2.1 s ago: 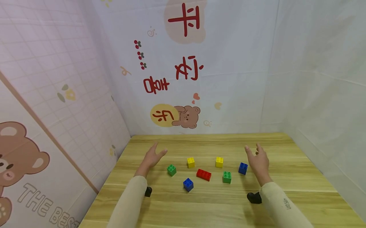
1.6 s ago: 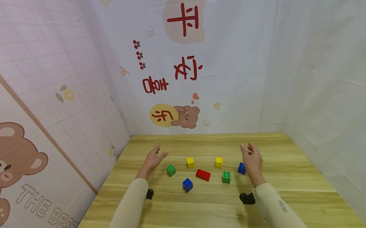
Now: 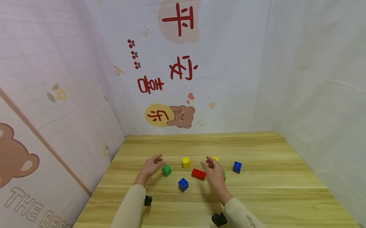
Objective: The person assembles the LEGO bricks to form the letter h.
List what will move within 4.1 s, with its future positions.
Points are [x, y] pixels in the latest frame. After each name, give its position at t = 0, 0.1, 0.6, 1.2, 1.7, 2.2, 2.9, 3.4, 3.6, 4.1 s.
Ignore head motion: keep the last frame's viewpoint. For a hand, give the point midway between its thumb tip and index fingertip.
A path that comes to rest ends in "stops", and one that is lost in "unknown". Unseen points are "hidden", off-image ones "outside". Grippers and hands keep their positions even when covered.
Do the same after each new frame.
left hand: [163, 159] [163, 160] [162, 164] [164, 165] [164, 167] [164, 168] [165, 169] [165, 170] [166, 171] [169, 169]
right hand: [204, 160] [203, 161] [198, 166] [190, 175] [184, 182] [183, 185] [185, 185] [188, 183] stops

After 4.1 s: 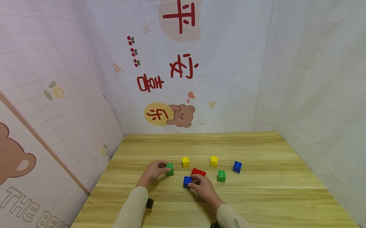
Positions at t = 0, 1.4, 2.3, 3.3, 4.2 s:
green square brick: [170, 169] [179, 169] [185, 175] [186, 176] [183, 174]
left hand: [169, 169] [177, 170] [184, 176] [186, 179] [182, 176]

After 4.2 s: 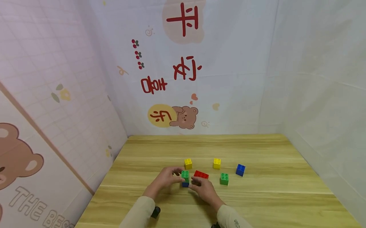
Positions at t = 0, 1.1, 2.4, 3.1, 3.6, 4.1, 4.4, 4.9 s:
green square brick: [185, 176] [177, 169] stops
blue square brick: [185, 184] [178, 177] stops
left hand: [185, 178] [176, 171] [182, 156] [197, 155] [209, 161] [220, 170] [224, 175] [224, 177]
right hand: [190, 183] [196, 178] [219, 162] [240, 158] [242, 161] [246, 166] [247, 168] [244, 169]

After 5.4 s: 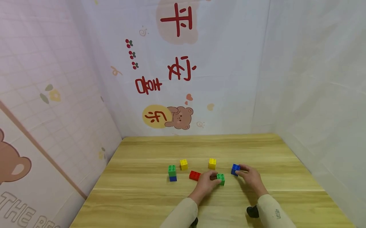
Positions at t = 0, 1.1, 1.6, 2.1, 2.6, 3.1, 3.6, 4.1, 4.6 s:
blue square brick: [236, 170] [229, 166] [225, 166] [223, 169] [222, 172] stops
right hand: [239, 170] [232, 166] [228, 166] [226, 169] [224, 172] stops

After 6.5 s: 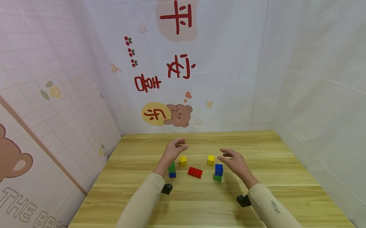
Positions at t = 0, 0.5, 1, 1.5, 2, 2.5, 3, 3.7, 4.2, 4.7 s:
long red brick: [195, 172] [195, 172] [195, 172] [195, 172] [195, 172] [195, 172] [194, 173] [193, 174] [192, 170] [192, 163]
left hand: [187, 143] [172, 143] [165, 145] [164, 150] [165, 155] [165, 159] [166, 162] [168, 166] [169, 166] [175, 167]
right hand: [219, 154] [213, 151] [202, 151] [195, 159] [193, 166] [194, 170] [196, 173] [195, 178] [195, 174] [196, 166]

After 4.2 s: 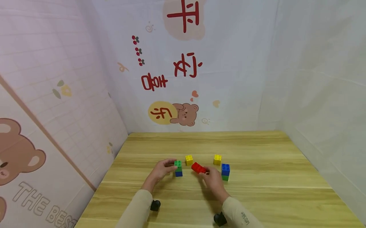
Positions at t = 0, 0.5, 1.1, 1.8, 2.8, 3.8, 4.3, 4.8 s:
green square brick: [178, 166] [182, 166] [191, 166] [201, 167] [212, 169] [214, 170] stops
blue square brick: [179, 174] [183, 174] [191, 175] [201, 175] [211, 177] [214, 178] stops
long red brick: [199, 168] [199, 162] [207, 152] [220, 149] [223, 156] [220, 164] stops
left hand: [176, 165] [181, 166] [190, 166] [201, 168] [212, 170] [214, 169] [215, 170] [216, 165]
right hand: [202, 173] [202, 165] [211, 155] [224, 152] [228, 158] [224, 165] stops

